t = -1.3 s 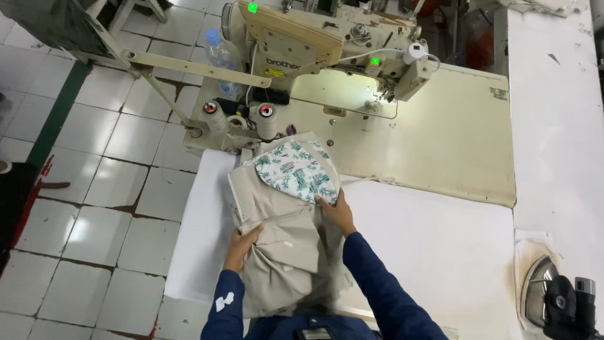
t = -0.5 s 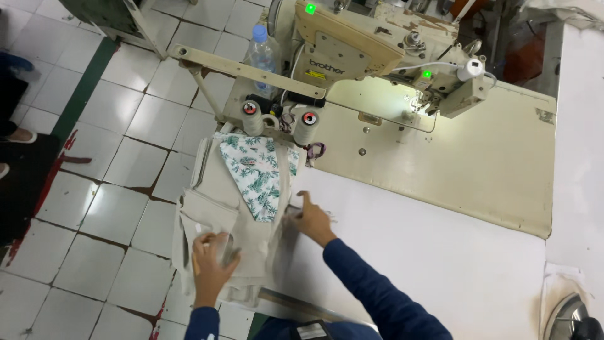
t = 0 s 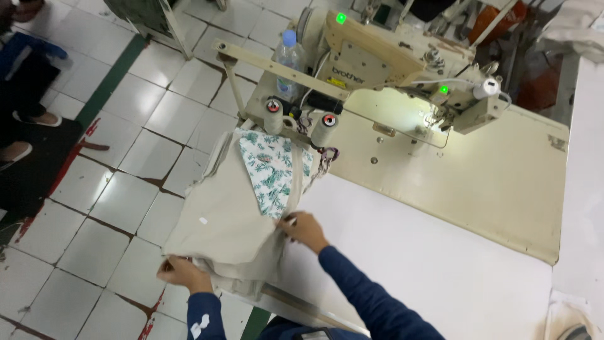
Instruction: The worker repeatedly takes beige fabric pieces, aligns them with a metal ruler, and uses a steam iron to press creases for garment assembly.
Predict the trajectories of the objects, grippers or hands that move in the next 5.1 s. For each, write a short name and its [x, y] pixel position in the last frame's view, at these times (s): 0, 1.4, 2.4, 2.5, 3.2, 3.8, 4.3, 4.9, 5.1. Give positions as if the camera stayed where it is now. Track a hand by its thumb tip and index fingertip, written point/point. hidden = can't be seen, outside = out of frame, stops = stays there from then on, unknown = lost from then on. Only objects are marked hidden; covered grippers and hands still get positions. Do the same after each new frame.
beige shorts panel with floral pockets: [241, 208] [418, 282] [413, 249] [414, 250] [421, 254] stops
long metal ruler: [326, 318] [326, 318] [326, 318] [326, 318] [357, 302] [359, 266] [353, 267] [359, 278] [361, 278]
steam iron with black handle: [578, 334] [578, 334] [578, 334] [578, 334] [578, 334] [578, 334] [578, 334] [578, 334] outside
left hand: [172, 258]/[166, 261] [280, 261]/[283, 250] [283, 248]/[279, 254] [280, 250]/[277, 255] [379, 322]/[375, 321] [402, 289]/[396, 271] outside/[466, 337] outside outside
right hand: [275, 222]/[283, 223] outside [499, 322]/[504, 326] [499, 325]/[508, 321] outside outside/[479, 332] outside outside outside

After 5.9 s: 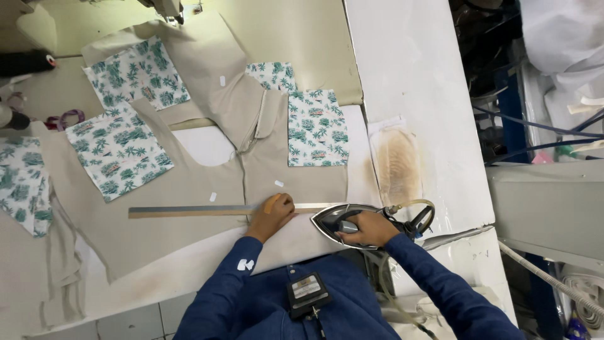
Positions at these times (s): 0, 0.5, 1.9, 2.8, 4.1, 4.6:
steam iron with black handle: [351, 227] [315, 230] [260, 227] [195, 247] [117, 263] [93, 283]
left hand: [295, 213]/[290, 212] [247, 225]/[251, 218] [223, 225]/[220, 225] [170, 247]/[167, 247] [101, 278]/[89, 277] outside
right hand: [333, 235]/[345, 227] [296, 240]/[312, 233] [241, 245]/[260, 233] [174, 269]/[199, 255] [94, 292]/[126, 268] [63, 318]/[95, 296]

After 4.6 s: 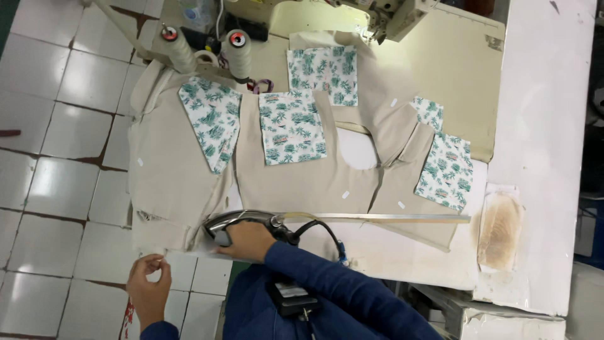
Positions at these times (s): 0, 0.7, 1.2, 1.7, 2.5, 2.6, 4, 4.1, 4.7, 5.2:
beige shorts panel with floral pockets: [376, 175] [376, 175] [376, 175] [376, 175] [376, 169] [377, 161] [346, 243] [356, 220] [353, 167] [362, 169]
long metal ruler: [363, 217] [363, 217] [371, 219] [355, 260] stops
steam iron with black handle: [243, 231] [411, 260] [500, 255] [506, 247] stops
left hand: [162, 262]/[162, 258] [334, 211]/[334, 207] [363, 227]/[368, 214] [284, 134]/[288, 126] [271, 141]/[271, 144] [288, 145]/[284, 148] [253, 195]/[236, 194] [296, 147]/[269, 140] [265, 189]/[244, 188] [249, 176]/[238, 175]
right hand: [214, 250]/[234, 242] [400, 236]/[401, 247] [522, 229]/[503, 248] [470, 178]/[489, 168] [314, 104]/[312, 106] [331, 140]/[332, 142] [507, 234]/[511, 221] [497, 181]/[505, 164] [438, 215]/[448, 214] [474, 211]/[484, 209]

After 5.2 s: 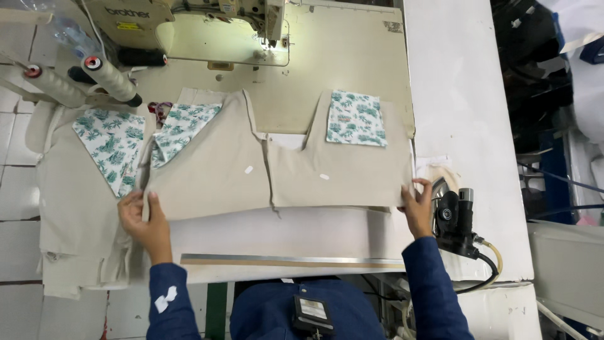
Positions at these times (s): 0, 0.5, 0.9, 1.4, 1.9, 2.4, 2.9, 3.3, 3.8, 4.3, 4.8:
beige shorts panel with floral pockets: [278, 165] [280, 192] stops
long metal ruler: [294, 261] [294, 260] [259, 237] [292, 229] [290, 230] [290, 231] [300, 231] stops
steam iron with black handle: [450, 216] [450, 216] [450, 216] [450, 216] [450, 216] [450, 216] [442, 216] [427, 275] [419, 272] [438, 278] [433, 273]
left hand: [150, 192]/[137, 193] [268, 241]/[262, 222] [237, 240]/[227, 238] [286, 232]/[279, 219] [367, 243]/[368, 244] [373, 248]/[373, 249] [369, 247]/[372, 249] [368, 248]/[371, 250] [365, 247]/[370, 249] [384, 247]/[384, 244] [383, 248]/[385, 245]
right hand: [404, 187]/[414, 182] [340, 272]/[347, 247] [314, 244]/[308, 234] [382, 245]/[384, 238] [376, 255]/[384, 241] [389, 253]/[385, 243] [465, 187]/[448, 202] [419, 282]/[428, 279] [409, 277]/[420, 279] [434, 258]/[440, 273] [423, 276]/[430, 277]

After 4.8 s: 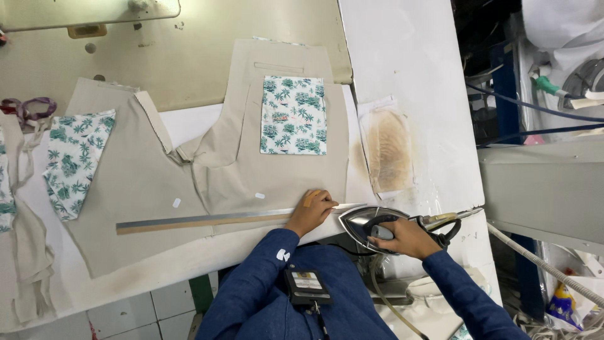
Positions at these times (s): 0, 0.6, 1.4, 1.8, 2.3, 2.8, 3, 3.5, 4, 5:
steam iron with black handle: [379, 229] [385, 230] [361, 227] [343, 230] [339, 229] [299, 234] [279, 236] [261, 241] [236, 241] [202, 250]
left hand: [333, 210]/[335, 206] [332, 209]/[336, 210] [314, 215]/[308, 215] [300, 214]/[295, 214] [282, 218]/[277, 218] [248, 223]/[240, 221] [243, 224]/[238, 222] [216, 230]/[214, 229] [207, 224]/[207, 224] [172, 242]/[163, 243]
right hand: [367, 238]/[376, 235] [377, 232]/[385, 234] [351, 245]/[361, 237] [334, 249]/[343, 240] [325, 241]/[332, 235] [282, 246]/[294, 237] [265, 253]/[281, 243] [242, 253]/[258, 245] [216, 261]/[237, 247] [175, 266]/[203, 251]

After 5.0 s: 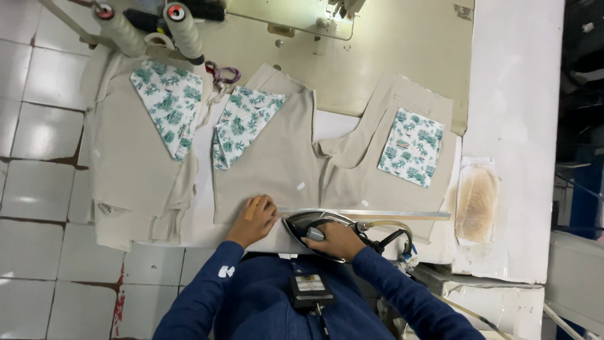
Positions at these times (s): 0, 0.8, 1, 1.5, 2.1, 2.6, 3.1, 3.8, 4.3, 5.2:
beige shorts panel with floral pockets: [330, 172] [330, 172] [330, 172] [330, 172] [330, 172] [330, 172] [330, 172] [330, 172] [330, 172] [332, 156]
long metal ruler: [347, 212] [348, 212] [348, 212] [348, 212] [348, 212] [348, 212] [346, 209] [346, 235] [312, 242] [312, 242]
steam iron with black handle: [320, 233] [268, 230] [266, 228] [249, 226] [212, 222] [311, 227] [471, 246] [477, 213] [495, 202] [495, 202]
left hand: [278, 218]/[271, 216] [222, 219]/[217, 219] [219, 216]/[213, 218] [217, 210]/[213, 214] [131, 255]/[128, 249] [260, 191]/[263, 184] [315, 209]/[311, 208] [305, 245]/[308, 241] [266, 208]/[260, 209] [272, 101]/[274, 93]
right hand: [298, 238]/[312, 235] [257, 239]/[274, 234] [253, 235]/[271, 231] [237, 240]/[256, 230] [187, 241]/[207, 230] [276, 229]/[297, 228] [473, 222]/[468, 243] [494, 195]/[489, 205] [493, 172]/[527, 174] [409, 115]/[415, 104]

